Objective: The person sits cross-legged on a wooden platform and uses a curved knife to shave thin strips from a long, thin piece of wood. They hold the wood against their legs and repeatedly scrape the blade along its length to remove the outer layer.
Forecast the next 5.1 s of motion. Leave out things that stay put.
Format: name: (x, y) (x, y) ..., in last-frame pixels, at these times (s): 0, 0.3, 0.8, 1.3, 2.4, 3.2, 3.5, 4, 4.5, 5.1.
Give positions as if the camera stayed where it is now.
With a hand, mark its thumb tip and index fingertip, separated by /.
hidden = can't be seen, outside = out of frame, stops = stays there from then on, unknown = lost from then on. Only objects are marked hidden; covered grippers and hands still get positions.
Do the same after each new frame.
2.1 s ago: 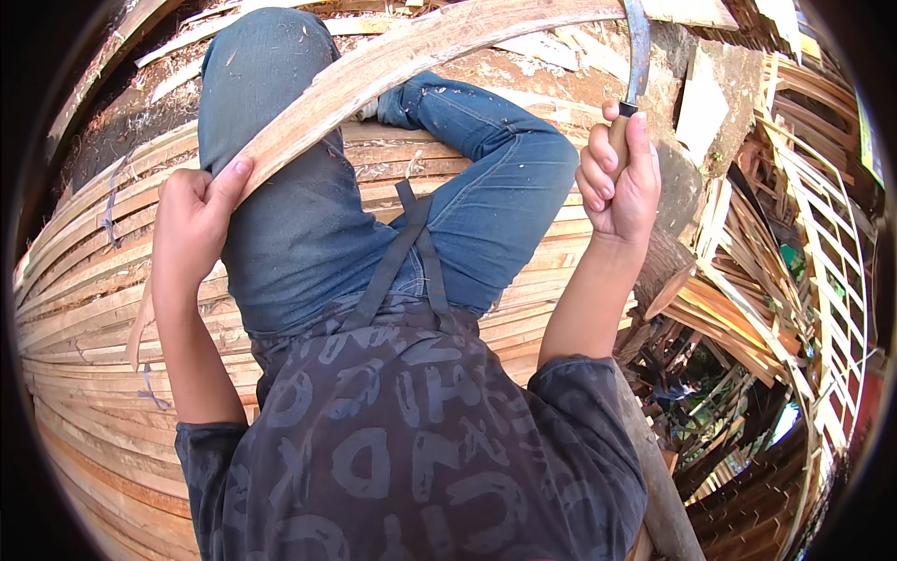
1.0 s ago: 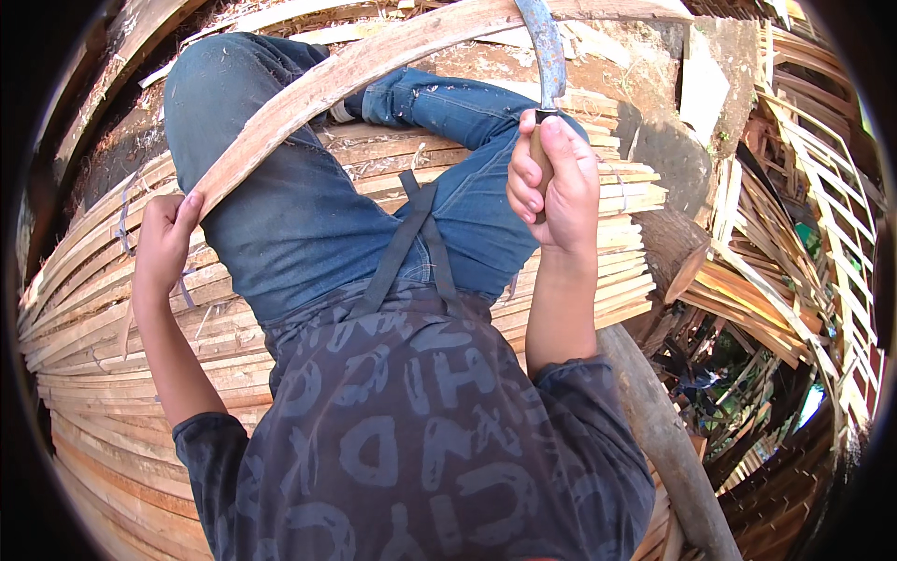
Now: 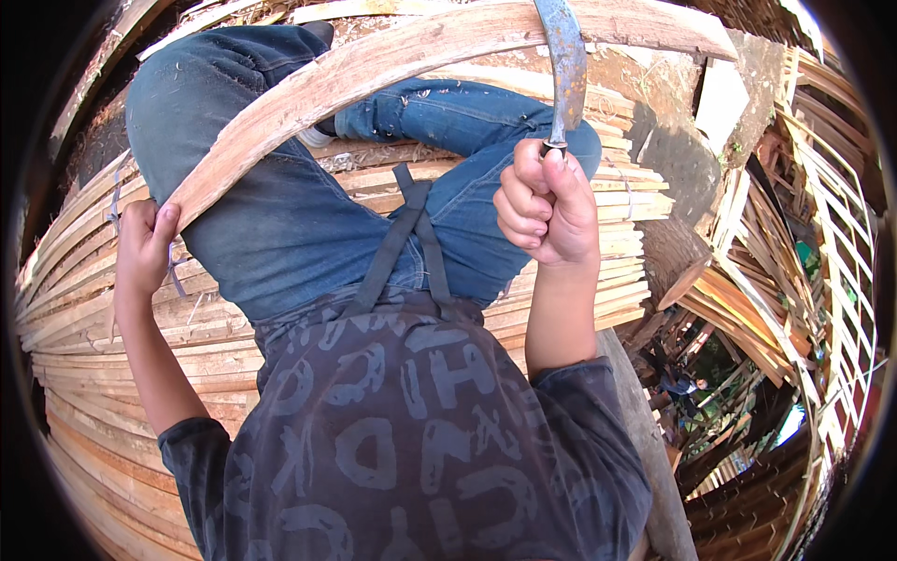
long thin wooden slat: (306, 97) (302, 95) (307, 103) (306, 95) (304, 91) (303, 89) (301, 87) (305, 80) (300, 77) (303, 85)
curved knife with wooden handle: (566, 101) (559, 93) (621, 122) (572, 102) (572, 83) (570, 83) (573, 80) (571, 63) (560, 64) (680, 128)
right hand: (558, 141)/(549, 193) (545, 124)/(529, 174) (589, 160)/(570, 198) (553, 139)/(528, 180) (544, 109)/(522, 161) (569, 117)/(530, 164) (582, 109)/(540, 165) (556, 89)/(516, 134) (561, 80)/(518, 136) (674, 154)/(619, 174)

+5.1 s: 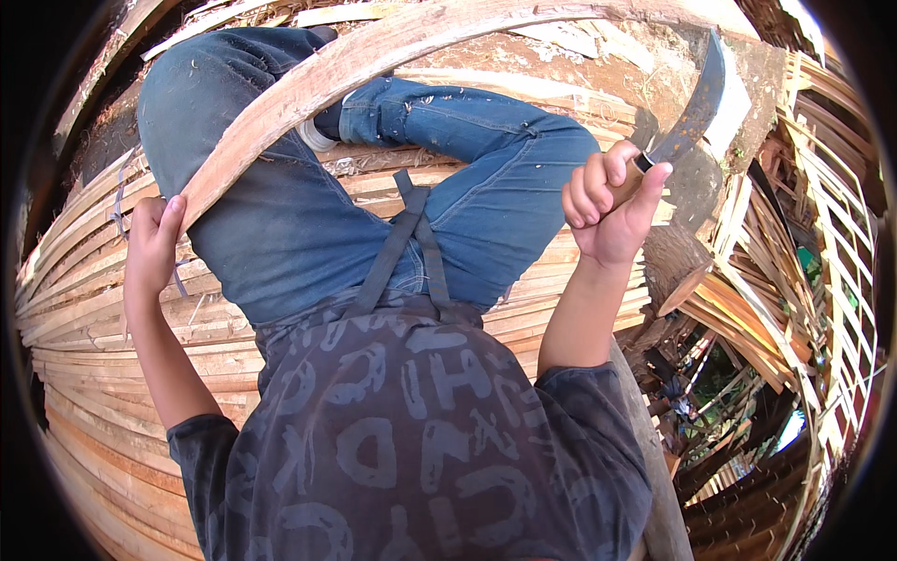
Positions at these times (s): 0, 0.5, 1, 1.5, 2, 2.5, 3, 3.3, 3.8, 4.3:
long thin wooden slat: (306, 90) (311, 92) (318, 100) (317, 108) (313, 87) (308, 86) (305, 89) (299, 98) (286, 100) (313, 109)
curved knife with wooden handle: (678, 135) (631, 134) (510, 127) (684, 139) (588, 151) (575, 102) (535, 114) (602, 111) (505, 107) (517, 90)
left hand: (178, 194)/(165, 226) (183, 193)/(169, 233) (188, 184)/(171, 233) (196, 181)/(170, 234) (188, 184)/(172, 236) (193, 180)/(172, 232) (199, 177)/(177, 229) (198, 175)/(172, 229) (205, 172)/(188, 228) (235, 166)/(202, 232)
right hand: (672, 161)/(617, 181) (580, 174)/(552, 186) (514, 163)/(484, 206) (678, 150)/(659, 153) (578, 184)/(526, 199) (574, 132)/(545, 152) (542, 145)/(510, 169) (583, 142)/(553, 144) (493, 136)/(487, 144) (511, 120)/(524, 141)

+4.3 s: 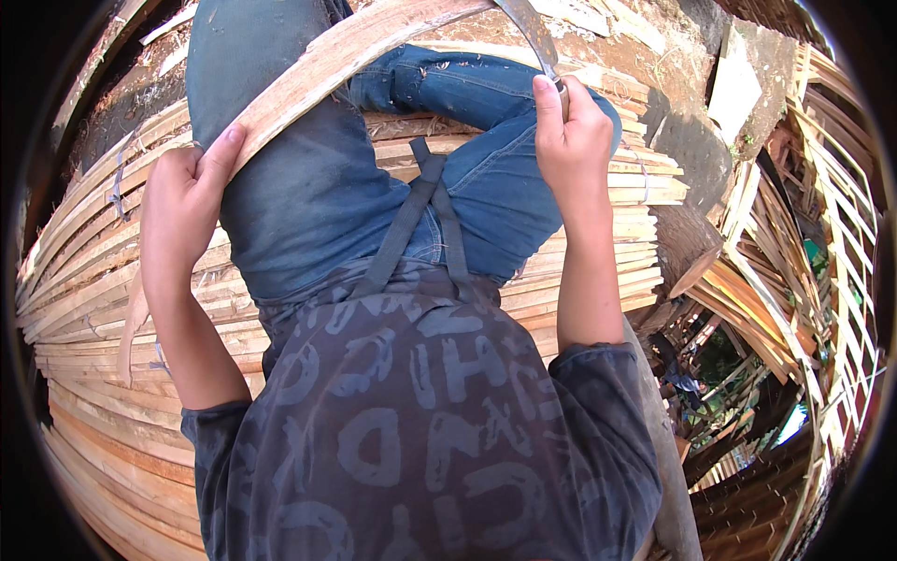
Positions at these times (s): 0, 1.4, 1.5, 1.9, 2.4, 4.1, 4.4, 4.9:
long thin wooden slat: (325, 66) (333, 48) (337, 46) (336, 52) (340, 50) (244, 192) (240, 175) (240, 175)
curved knife with wooden handle: (542, 50) (574, 49) (559, 31) (632, 33) (569, 52) (380, 31) (399, 4) (345, 52)
left hand: (239, 125)/(203, 199) (221, 125)/(189, 194) (220, 125)/(189, 194) (226, 132)/(191, 202) (209, 222)/(182, 191) (230, 293)/(223, 302) (229, 279)/(222, 298) (229, 280)/(215, 308)
right hand: (537, 79)/(548, 102) (571, 88)/(580, 115) (555, 69)/(568, 96) (627, 59)/(636, 86) (556, 82)/(563, 112) (384, 56)/(418, 58) (397, 32)/(420, 22) (374, 47)/(401, 47)

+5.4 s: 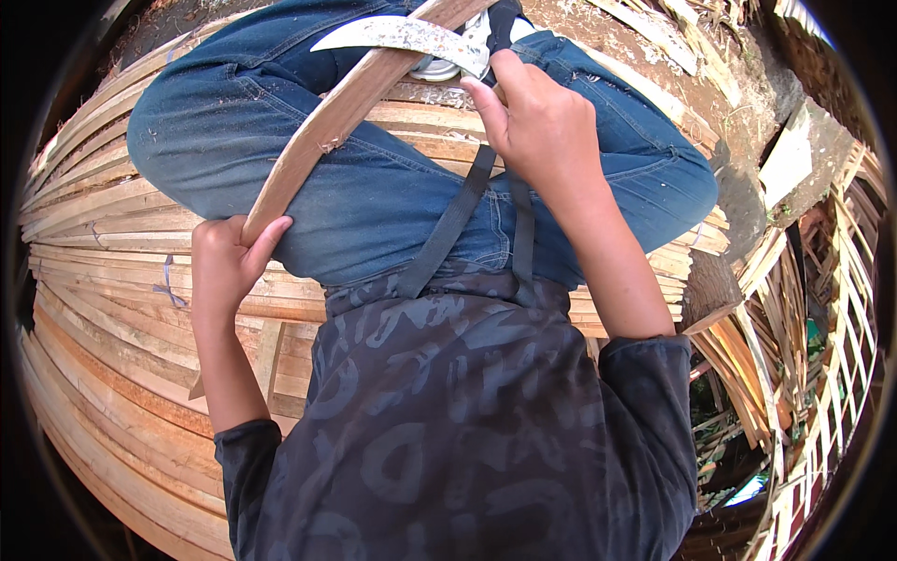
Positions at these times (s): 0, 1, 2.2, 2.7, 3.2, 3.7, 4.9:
long thin wooden slat: (336, 115) (371, 104) (342, 97) (339, 93) (325, 97) (331, 93) (328, 88)
curved knife with wooden handle: (448, 45) (759, 44) outside (482, 29) outside outside outside
left hand: (286, 220)/(254, 245) (288, 217)/(255, 243) (295, 200)/(259, 230) (299, 195)/(262, 225) (301, 185)/(262, 216) (305, 170)/(263, 205) (315, 151)/(274, 193)
right hand: (484, 70)/(519, 72) (759, 66)/(759, 81) outside/(669, 41) (496, 70)/(516, 42) (522, 29)/outside (555, 26)/outside (528, 22)/outside

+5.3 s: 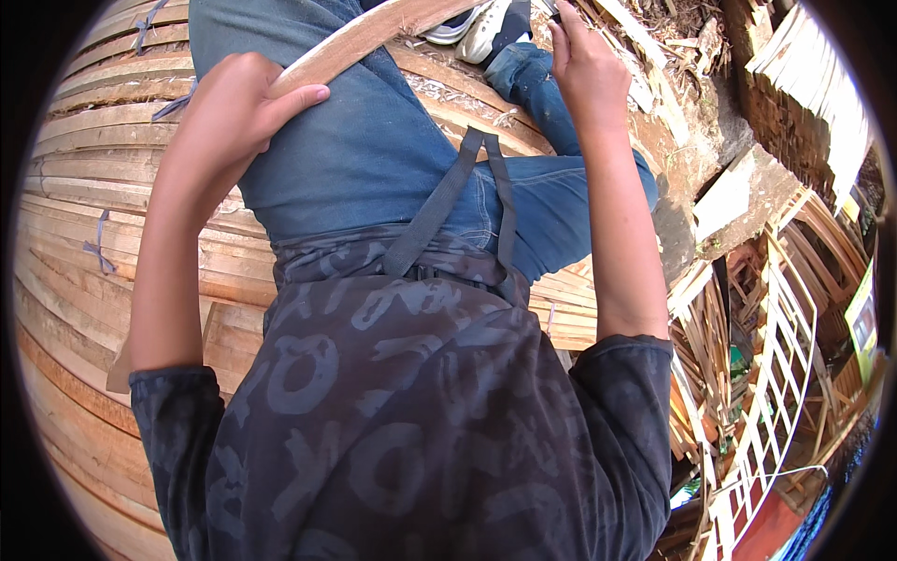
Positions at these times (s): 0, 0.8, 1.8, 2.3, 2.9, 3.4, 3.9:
long thin wooden slat: (353, 39) (362, 35) (375, 28) stops
curved knife with wooden handle: (554, 11) (571, 21) hidden hidden hidden hidden (614, 67)
right hand: (556, 31)/(566, 13) (572, 36)/(581, 12) (557, 53)/(553, 22) (565, 54)/(555, 18) (575, 61)/(572, 33) (572, 60)/(571, 34) (608, 81)/(618, 58)

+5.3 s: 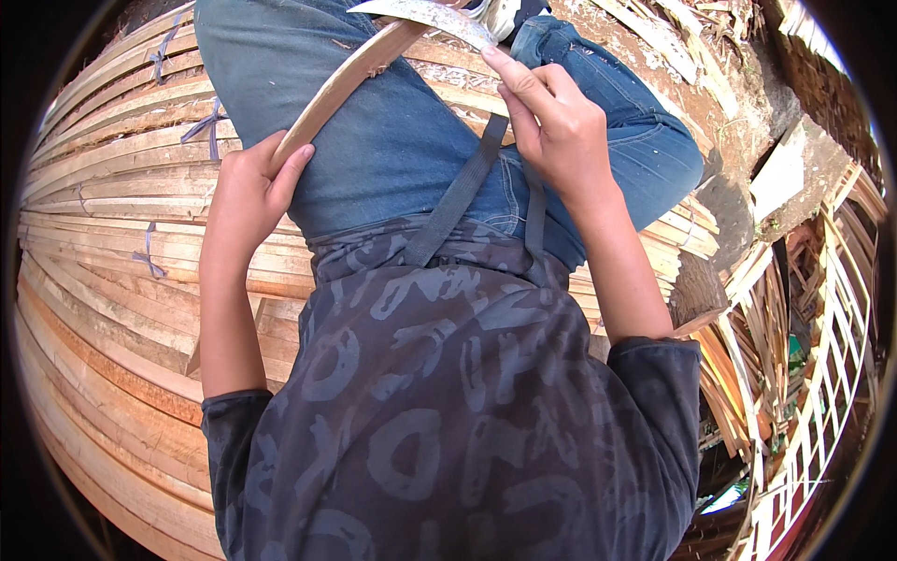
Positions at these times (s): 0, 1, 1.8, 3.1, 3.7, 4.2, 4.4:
long thin wooden slat: (357, 69) (363, 67) (375, 55) (385, 62) (383, 56) (386, 60) (393, 65)
curved knife with wooden handle: (460, 27) (625, 16) (508, 25) (527, 31) (475, 32) (540, 30) (546, 37)
left hand: (306, 148)/(298, 147) (319, 136)/(303, 147) (337, 122)/(319, 143) (339, 126)/(321, 147) (346, 117)/(329, 138) (351, 116)/(327, 139) (365, 111)/(335, 135)
right hand: (513, 86)/(495, 51) (614, 57)/(615, 29) (516, 66)/(512, 34) (539, 71)/(535, 41) (515, 85)/(508, 53) (535, 76)/(536, 45) (553, 78)/(560, 50)

